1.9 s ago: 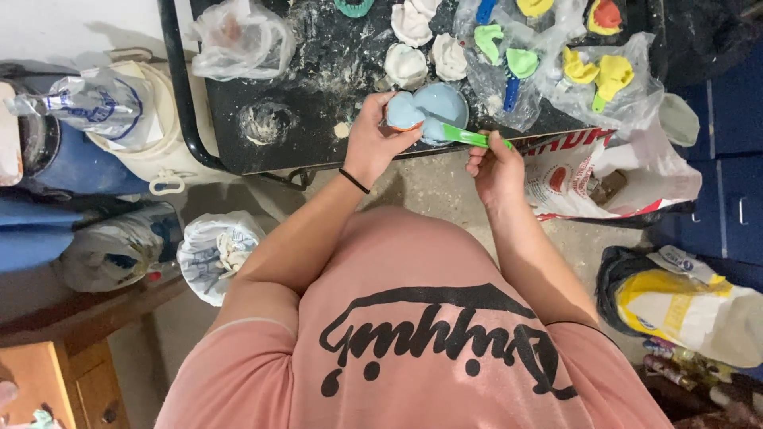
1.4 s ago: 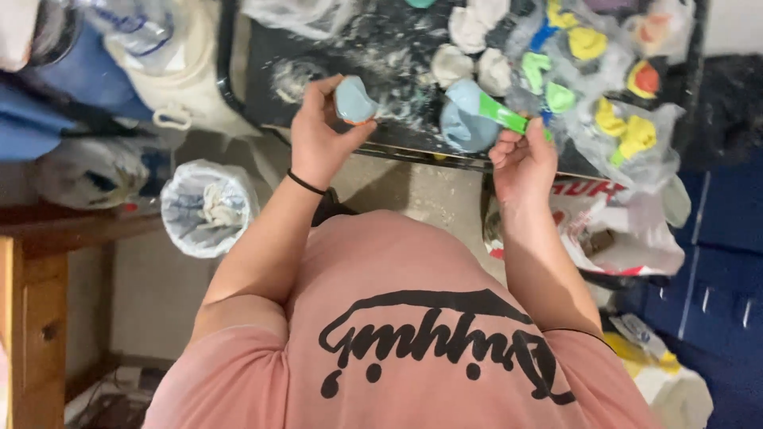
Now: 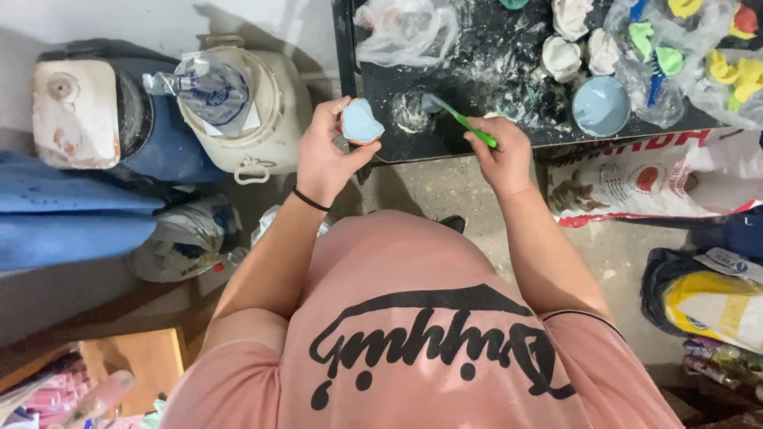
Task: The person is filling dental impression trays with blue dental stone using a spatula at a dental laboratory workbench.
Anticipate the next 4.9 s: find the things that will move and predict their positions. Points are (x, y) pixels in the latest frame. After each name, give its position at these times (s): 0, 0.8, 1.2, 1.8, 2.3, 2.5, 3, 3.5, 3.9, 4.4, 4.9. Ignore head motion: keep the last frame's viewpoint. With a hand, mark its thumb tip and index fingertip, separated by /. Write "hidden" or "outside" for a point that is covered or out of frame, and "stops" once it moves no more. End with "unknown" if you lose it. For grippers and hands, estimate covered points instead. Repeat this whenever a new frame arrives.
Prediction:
green plastic spatula: (466, 123) (650, 99) (632, 125) (622, 129) (542, 96) (489, 100) (472, 111) (474, 111) (510, 92) (638, 125) (616, 140)
red denture with blue stone base: (360, 123) (403, 110) (459, 111) (471, 107) (412, 114) (384, 127) (365, 133) (374, 131) (386, 129) (425, 121) (446, 120)
left hand: (378, 147)/(346, 103) (417, 134)/(393, 90) (470, 137)/(449, 87) (485, 131)/(463, 81) (432, 133)/(398, 93) (402, 147)/(365, 109) (385, 154)/(347, 115) (392, 153)/(358, 112) (404, 151)/(372, 107) (438, 143)/(414, 98) (457, 144)/(435, 96)
right hand: (463, 133)/(466, 121) (695, 118)/(673, 112) (642, 129)/(643, 121) (663, 135)/(639, 136) (584, 94)/(564, 95) (521, 95)/(514, 93) (475, 122)/(481, 110) (478, 120)/(484, 110) (537, 95)/(533, 92) (649, 128)/(652, 125) (652, 147)/(636, 148)

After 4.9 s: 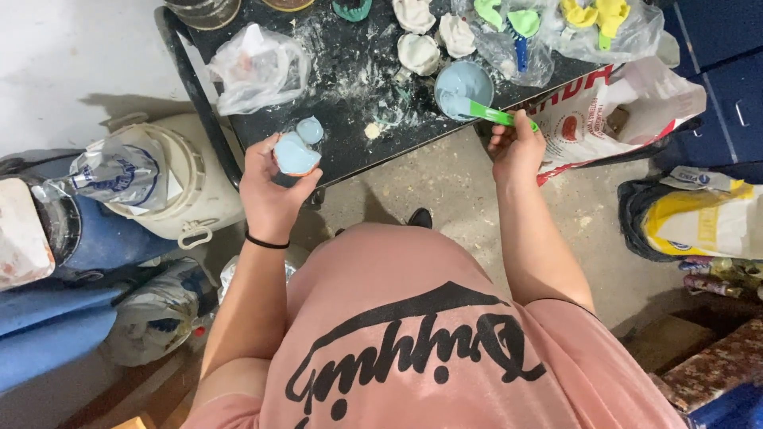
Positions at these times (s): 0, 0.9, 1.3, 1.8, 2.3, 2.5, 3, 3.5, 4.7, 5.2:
green plastic spatula: (491, 114) (344, 126) (335, 128) (332, 126) (333, 129) (335, 130) (333, 127) (511, 95) (497, 101) (497, 101)
red denture with blue stone base: (296, 155) (242, 185) (230, 196) (234, 196) (235, 195) (237, 192) (242, 187) (261, 167) (279, 131) (314, 132)
left hand: (318, 172)/(274, 137) (271, 197)/(220, 173) (261, 209)/(209, 186) (264, 209)/(214, 183) (266, 209)/(216, 183) (268, 205)/(218, 179) (271, 201)/(222, 173) (286, 178)/(241, 149) (280, 147)/(282, 108) (292, 131)/(327, 111)
right hand: (524, 112)/(511, 116) (358, 125)/(359, 118) (338, 137)/(337, 127) (334, 133)/(334, 125) (334, 138)/(336, 128) (339, 137)/(340, 129) (332, 134)/(332, 124) (530, 87)/(534, 94) (375, 124)/(381, 118) (377, 114)/(386, 105)

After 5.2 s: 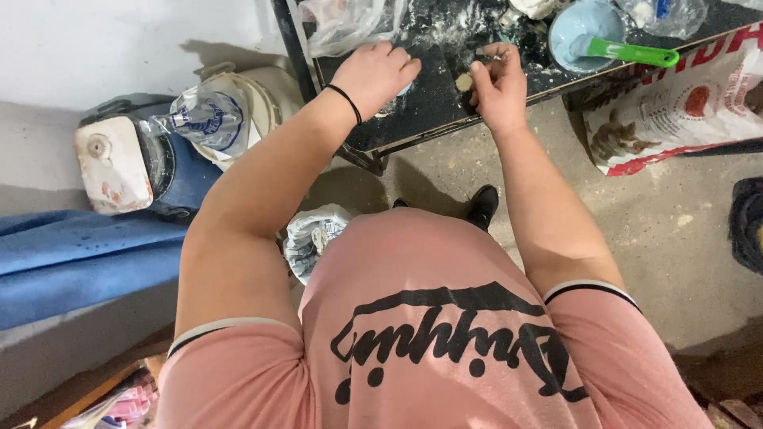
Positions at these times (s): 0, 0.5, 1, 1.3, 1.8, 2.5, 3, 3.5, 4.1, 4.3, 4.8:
green plastic spatula: (626, 52) (626, 52) (626, 52) (626, 52) (626, 52) (626, 52) (626, 52) (626, 52) (620, 51) (626, 24) (597, 72)
left hand: (376, 80)/(417, 59) (379, 88)/(416, 60) (348, 74)/(357, 46) (383, 84)/(369, 74) (389, 83)/(374, 76) (390, 85)/(377, 75) (390, 85)/(377, 75) (387, 84)/(369, 63) (367, 96)/(355, 81) (363, 95)/(356, 82) (419, 90)/(417, 70)
right hand: (475, 62)/(485, 53) (474, 61)/(485, 52) (465, 67)/(468, 61) (420, 67)/(422, 63) (410, 75)/(412, 55) (406, 79)/(409, 60) (404, 79)/(408, 62) (432, 72)/(437, 52) (648, 40)/(640, 42) (656, 30)/(651, 19) (591, 97)/(597, 76)

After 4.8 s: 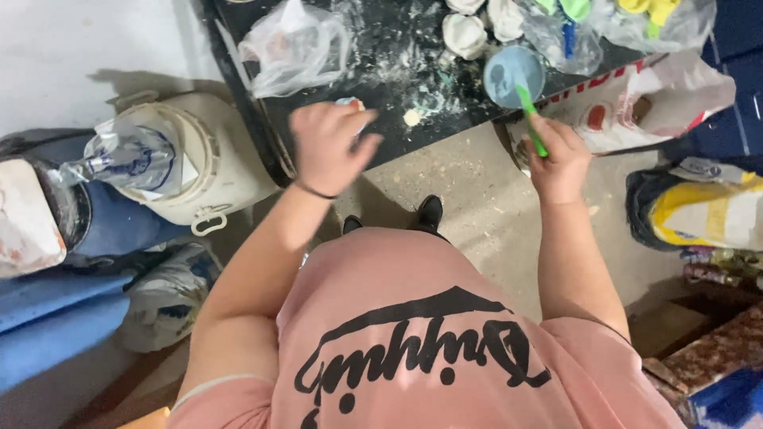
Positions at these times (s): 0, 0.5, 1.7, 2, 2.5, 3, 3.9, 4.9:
green plastic spatula: (528, 111) (531, 127) (589, 126) (416, 169) (358, 157) (368, 155) (404, 140) (594, 103)
left hand: (377, 133)/(374, 116) (505, 103)/(552, 48) (503, 137)/(518, 91) (382, 206)/(372, 201) (342, 221)/(338, 217) (354, 226)/(348, 221) (355, 228)/(350, 221) (449, 175)/(441, 161)
right hand: (525, 133)/(530, 117) (532, 152)/(534, 135) (614, 145)/(614, 135) (434, 182)/(430, 168) (377, 178)/(374, 160) (388, 175)/(387, 156) (422, 156)/(419, 138) (591, 125)/(604, 102)

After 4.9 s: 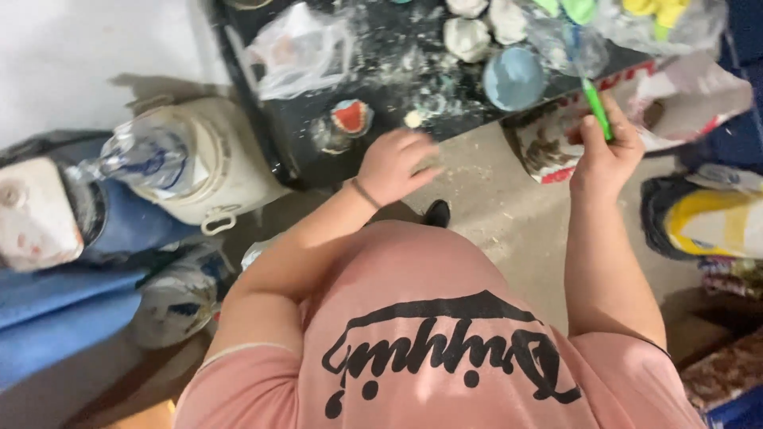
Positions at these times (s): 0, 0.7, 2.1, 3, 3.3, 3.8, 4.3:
green plastic spatula: (591, 95) (576, 118) (402, 127) (571, 107) (547, 105) (552, 55) (366, 60)
left hand: (443, 167)/(436, 153) (523, 110)/(538, 38) (349, 198)/(345, 191) (497, 133)/(502, 69) (526, 107)/(534, 35) (501, 140)/(510, 91) (348, 169)/(344, 155)
right hand: (588, 118)/(602, 95) (608, 127)/(599, 119) (422, 145)/(415, 127) (585, 124)/(588, 105) (571, 132)/(566, 109) (571, 72)/(571, 49) (376, 44)/(376, 45)

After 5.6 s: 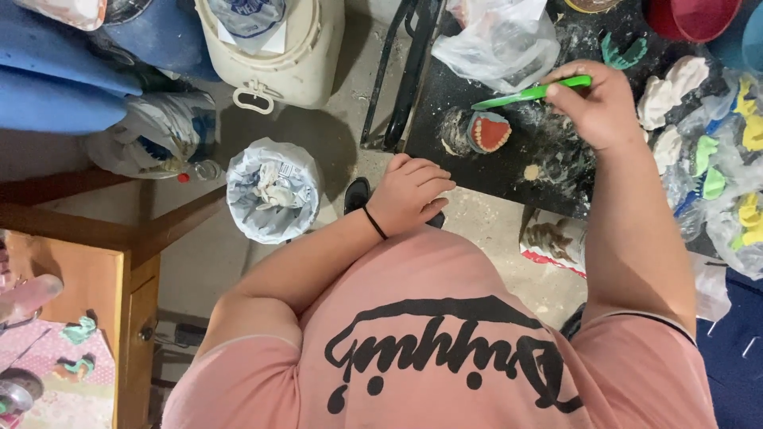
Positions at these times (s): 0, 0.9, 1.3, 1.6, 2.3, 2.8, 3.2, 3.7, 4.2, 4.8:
green plastic spatula: (532, 93) (557, 112) (561, 114) (550, 114) (564, 141) (563, 157) (618, 192) (676, 266) (654, 257) outside
left hand: (445, 195)/(452, 186) (455, 201)/(462, 195) (463, 208)/(466, 200) (468, 211)/(470, 204) (474, 214)/(480, 207) (477, 221)/(480, 210) (483, 225)/(485, 215) (576, 245)/(634, 217) (623, 230)/(684, 196) (732, 179)/(723, 176)
right hand: (545, 88)/(543, 83) (574, 110)/(569, 109) (575, 114)/(573, 110) (563, 112)/(562, 111) (577, 142)/(576, 136) (579, 159)/(581, 155) (644, 208)/(642, 201) (655, 290)/(679, 283) (663, 286)/(664, 268) (750, 316)/(761, 313)

